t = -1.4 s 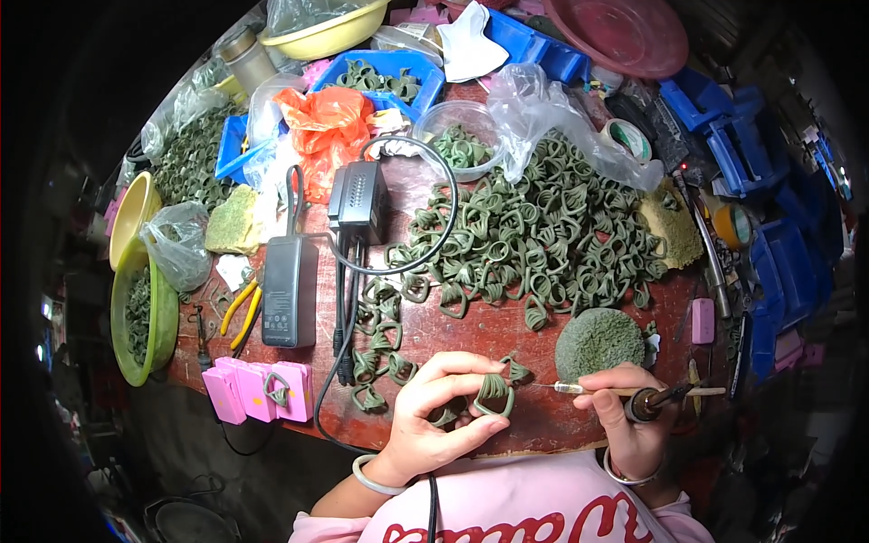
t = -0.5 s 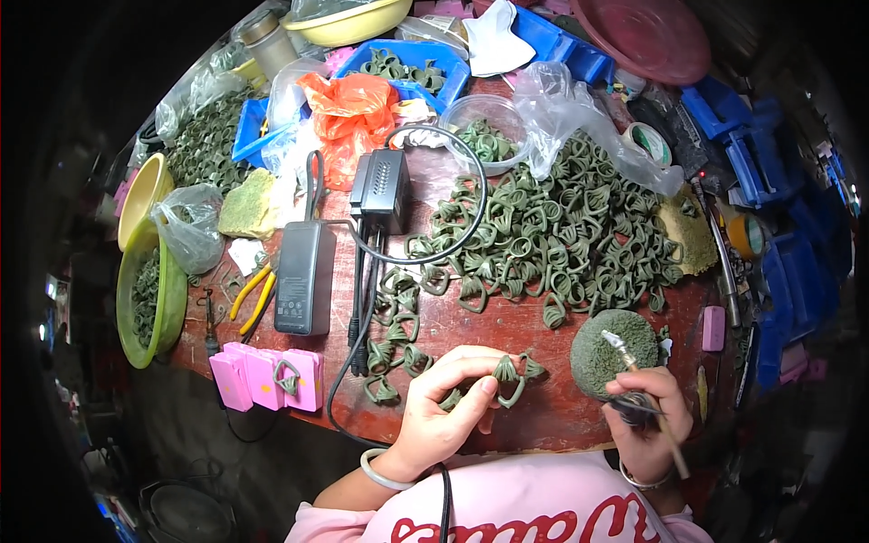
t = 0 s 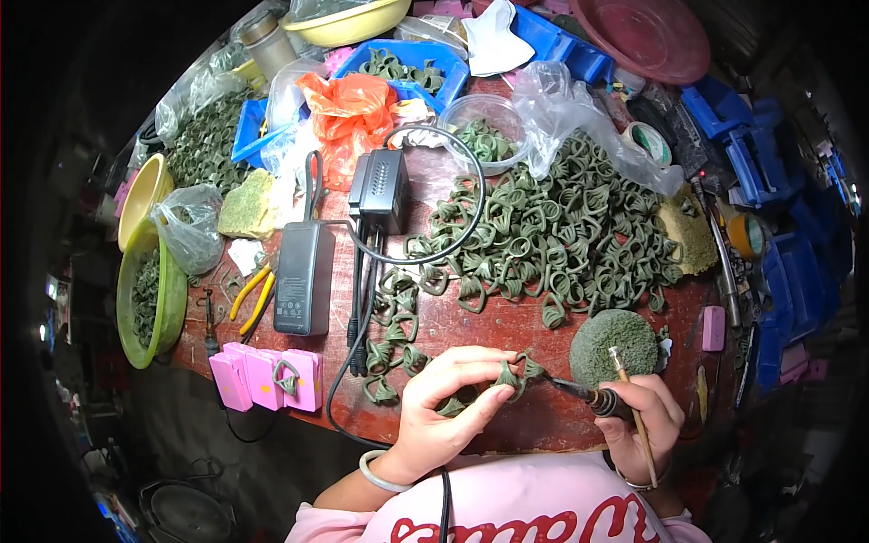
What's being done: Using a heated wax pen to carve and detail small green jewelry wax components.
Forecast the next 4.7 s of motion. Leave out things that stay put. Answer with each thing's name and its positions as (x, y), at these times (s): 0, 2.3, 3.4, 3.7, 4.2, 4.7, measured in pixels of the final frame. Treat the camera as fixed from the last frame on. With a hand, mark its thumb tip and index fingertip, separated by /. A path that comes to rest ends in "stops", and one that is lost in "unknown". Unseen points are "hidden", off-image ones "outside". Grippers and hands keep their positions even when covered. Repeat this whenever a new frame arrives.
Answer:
black heated wax pen: (603, 400) (647, 368) (604, 412) (597, 415) (595, 414) (602, 411)
wooden-handled carving knife: (634, 409) (672, 396) (638, 424) stops
green wax ring: (511, 379) (522, 387) (530, 391) stops
small bunch of green wax rings: (452, 405) (470, 400) (471, 409) stops
left hand: (506, 394)/(508, 372) (514, 405)/(513, 391) (520, 409)/(518, 397) stops
right hand: (589, 420)/(609, 383) (649, 385)/(664, 368) (597, 429)/(616, 402) stops

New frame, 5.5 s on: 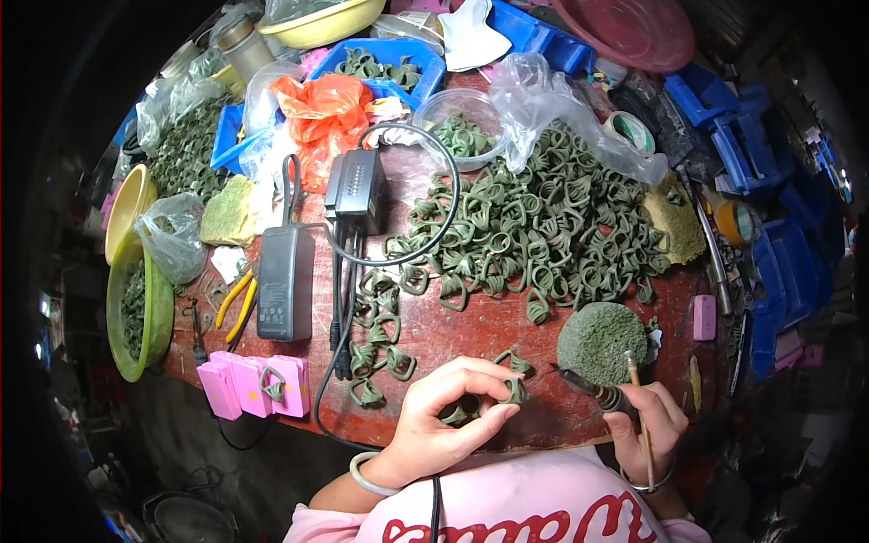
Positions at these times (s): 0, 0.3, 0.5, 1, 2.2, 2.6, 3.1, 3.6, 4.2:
black heated wax pen: (607, 398) (632, 365) (632, 363) (612, 405) (589, 412) (589, 411) (588, 412) (612, 402) (584, 410)
wooden-handled carving knife: (641, 413) (663, 396) (662, 396) (646, 415) (629, 421) (628, 421) (627, 421) (641, 413) (625, 416)
right hand: (599, 414)/(618, 388) (637, 383)/(653, 370) (635, 383)/(652, 369) (604, 418)/(624, 395) (586, 427)/(604, 402) (583, 427)/(603, 403) (583, 428)/(601, 403) (599, 419)/(619, 392) (575, 427)/(597, 398)

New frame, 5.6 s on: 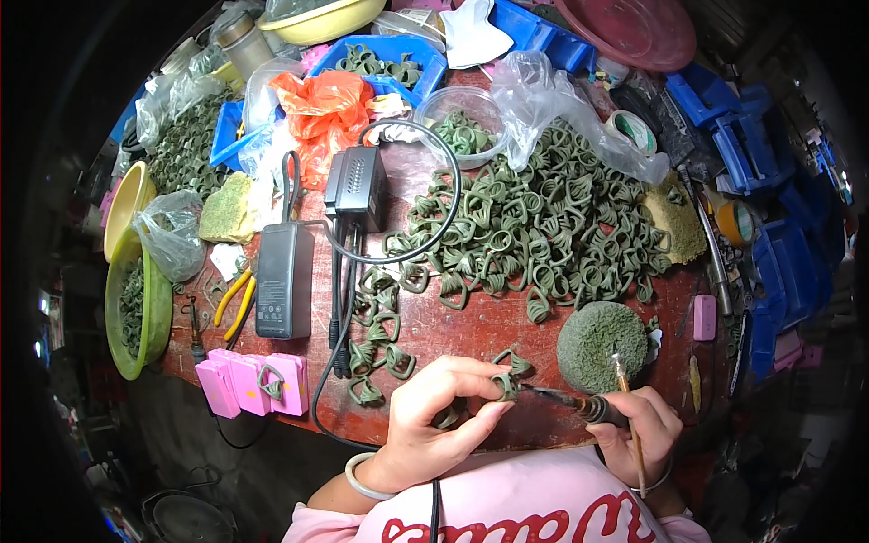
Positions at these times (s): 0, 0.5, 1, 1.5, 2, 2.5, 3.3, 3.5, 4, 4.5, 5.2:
black heated wax pen: (593, 409) (635, 364) (620, 371) (616, 373) (626, 381) (653, 428) (656, 398) (657, 394) (659, 392) (654, 392) (649, 387)
wooden-handled carving knife: (630, 418) (667, 396) (654, 398) (651, 397) (659, 403) (624, 414) (636, 388) (636, 386) stops
green wax ring: (506, 386) (504, 378) (475, 353) (448, 348) stops
green wax ring: (515, 362) (515, 362) (515, 362) (515, 362) (545, 389) (527, 397) (505, 399) (499, 393) (507, 391) (502, 401) (470, 384)
small bunch of green wax rings: (447, 413) (443, 403) (441, 382) (419, 379) (488, 409) (461, 414) (446, 398) (446, 398) (446, 399) (445, 400) (452, 415)
left hand: (501, 407)/(494, 395) (500, 399)/(489, 385) (476, 367)/(466, 360) (442, 362)/(431, 349) (534, 414)/(531, 395) (514, 413)/(519, 401) (486, 396)/(490, 362) (474, 379)/(484, 365) (490, 400)/(492, 377) (490, 397)/(489, 387) (455, 378)/(478, 364)
right hand: (582, 426)/(603, 397) (636, 385)/(656, 369) (623, 392)/(643, 374) (618, 392)/(638, 373) (623, 399)/(646, 378) (583, 429)/(574, 415) (595, 394)/(596, 387) (598, 391)/(599, 380) (602, 386)/(603, 373) (600, 384)/(601, 369) (599, 381)/(598, 368)

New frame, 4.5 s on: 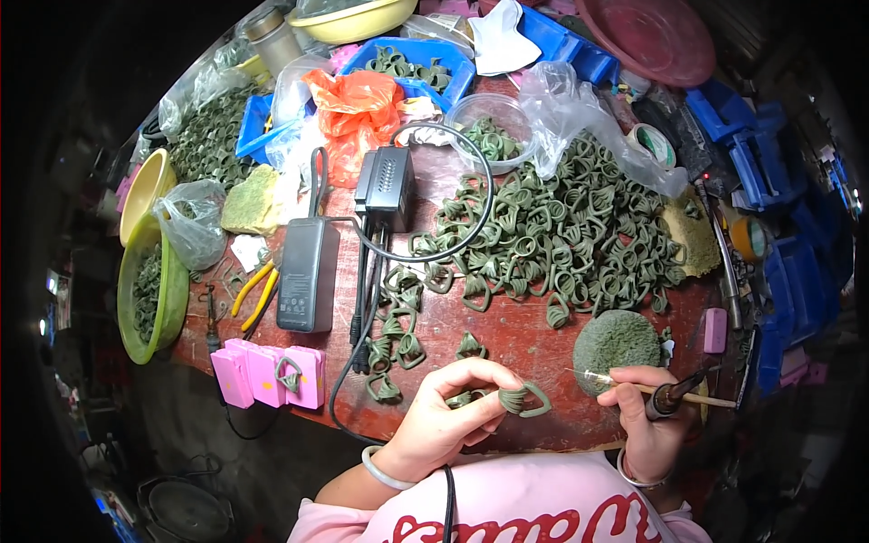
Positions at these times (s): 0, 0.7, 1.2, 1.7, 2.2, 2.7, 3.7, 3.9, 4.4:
black heated wax pen: (665, 399) (661, 394) (657, 394) (654, 392) (656, 394) (642, 434) (651, 411) (666, 410) (651, 409)
wooden-handled carving knife: (650, 388) (647, 386) (645, 387) (643, 387) (644, 388) (620, 411) (633, 398) (643, 396) (633, 396)
green wax ring: (524, 399) (497, 381) (490, 384) (474, 391) (471, 386) (489, 391) hidden hidden hidden
green wax ring: (477, 293) (477, 293) (477, 293) (477, 293) (477, 293) (477, 293) (490, 296) (511, 362) (530, 390)
small bunch of green wax rings: (464, 399) (471, 413) (469, 415) (452, 405) (456, 407) (473, 415) (438, 325) (447, 389) (469, 410)
left hand: (508, 397)/(508, 388) (477, 377)/(499, 364) (472, 380)/(502, 366) (450, 362)/(488, 374) (453, 375)/(487, 377) (475, 385)/(502, 373) (482, 312)/(478, 300) (498, 382)/(502, 368) (524, 415)/(526, 397)
right hand: (615, 389)/(616, 375) (613, 387)/(612, 374) (611, 386)/(609, 376) (608, 385)/(609, 375) (611, 388)/(610, 378) (573, 417)/(575, 399) (600, 405)/(596, 385) (611, 400)/(609, 382) (587, 409)/(587, 392)

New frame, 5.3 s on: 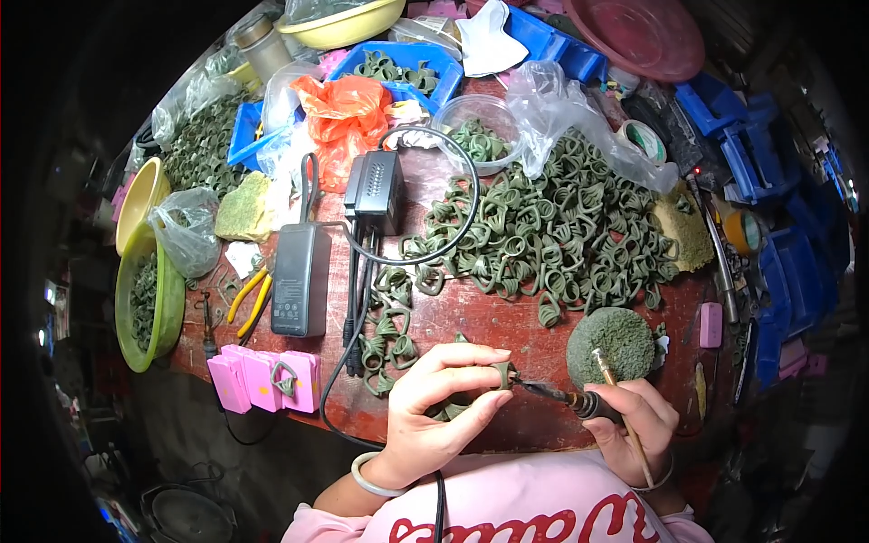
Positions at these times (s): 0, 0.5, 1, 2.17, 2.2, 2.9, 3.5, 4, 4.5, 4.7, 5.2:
black heated wax pen: (584, 403) (582, 403) (581, 401) (643, 395) (643, 395) (651, 371) (643, 369) (598, 409) (590, 410) (591, 410) (614, 396)
wooden-handled carving knife: (622, 411) (620, 411) (619, 411) (616, 388) (613, 389) (625, 367) (668, 399) (633, 417) (627, 418) (627, 418) (643, 409)
green wax ring: (504, 376) (504, 375) (503, 375) (499, 402) (499, 402) (503, 406) (523, 383) stops
small bunch of green wax rings: (449, 409) (450, 408) (450, 408) (469, 430) (468, 430) (472, 433) (459, 411) (460, 416) (461, 417) (461, 417) (460, 410)
left hand: (502, 398)/(501, 376) (501, 399)/(502, 376) (501, 398)/(503, 378) (472, 382)/(494, 400) (471, 382)/(493, 401) (473, 386)/(493, 396) (511, 405)/(519, 385) (508, 408)/(515, 387) (514, 413)/(513, 395) (514, 413)/(515, 395) (509, 412)/(513, 376)
right hand: (580, 423)/(596, 386) (578, 421)/(595, 385) (577, 420)/(594, 384) (574, 400)/(574, 376) (574, 403)/(572, 379) (594, 375)/(591, 360) (644, 387)/(661, 369) (593, 426)/(609, 399) (586, 426)/(602, 400) (587, 426)/(602, 400) (605, 413)/(621, 389)

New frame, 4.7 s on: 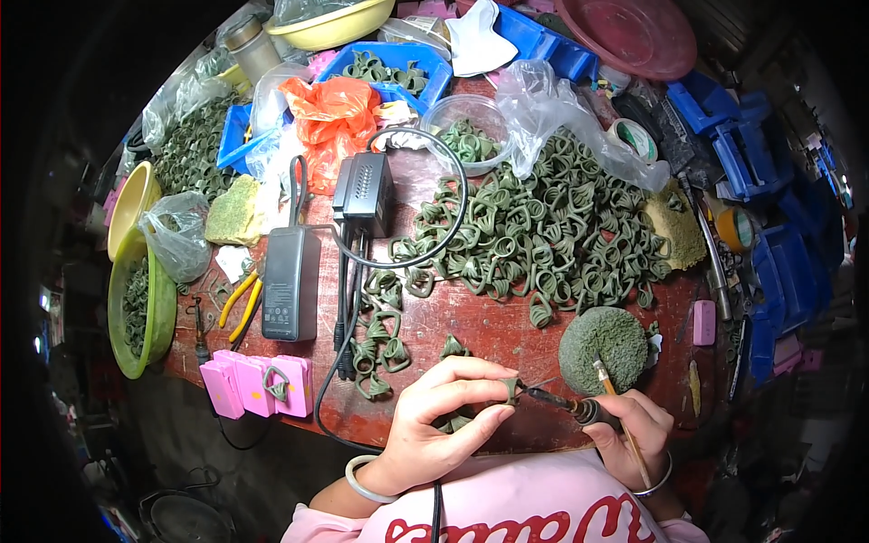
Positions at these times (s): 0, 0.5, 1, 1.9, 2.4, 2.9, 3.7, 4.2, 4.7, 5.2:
black heated wax pen: (584, 410) (608, 396) (607, 391) (578, 364) (575, 359) (615, 363) (604, 367) (606, 370) (653, 415) (630, 407)
wooden-handled carving knife: (621, 418) (636, 409) (635, 405) (608, 378) (612, 381) (631, 378) (623, 382) (625, 386) (608, 398) (605, 396)
green wax ring: (454, 348) (454, 348) (454, 348) (454, 348) (454, 348) (454, 348) (454, 348) (458, 343) (507, 385) (513, 388)
green wax ring: (512, 390) (509, 386) (516, 389) (535, 394) (532, 402) (148, 289) hidden hidden hidden hidden
small bunch of green wax rings: (454, 419) (452, 412) (454, 407) (453, 409) (468, 414) (170, 345) hidden hidden hidden hidden
left hand: (507, 414)/(507, 397) (502, 413)/(505, 378) (503, 409)/(508, 385) (507, 408)/(504, 376) (519, 418)/(525, 390) (135, 314)/(145, 286) (111, 302)/(113, 311) (464, 358)/(448, 345) (502, 402)/(506, 380) (510, 408)/(514, 388)
right hand: (580, 427)/(595, 400) (599, 413)/(614, 389) (600, 408)/(613, 387) (550, 389)/(568, 360) (547, 388)/(561, 359) (584, 384)/(595, 366) (578, 389)/(587, 368) (583, 397)/(595, 371) (594, 411)/(586, 390) (567, 407)/(574, 388)

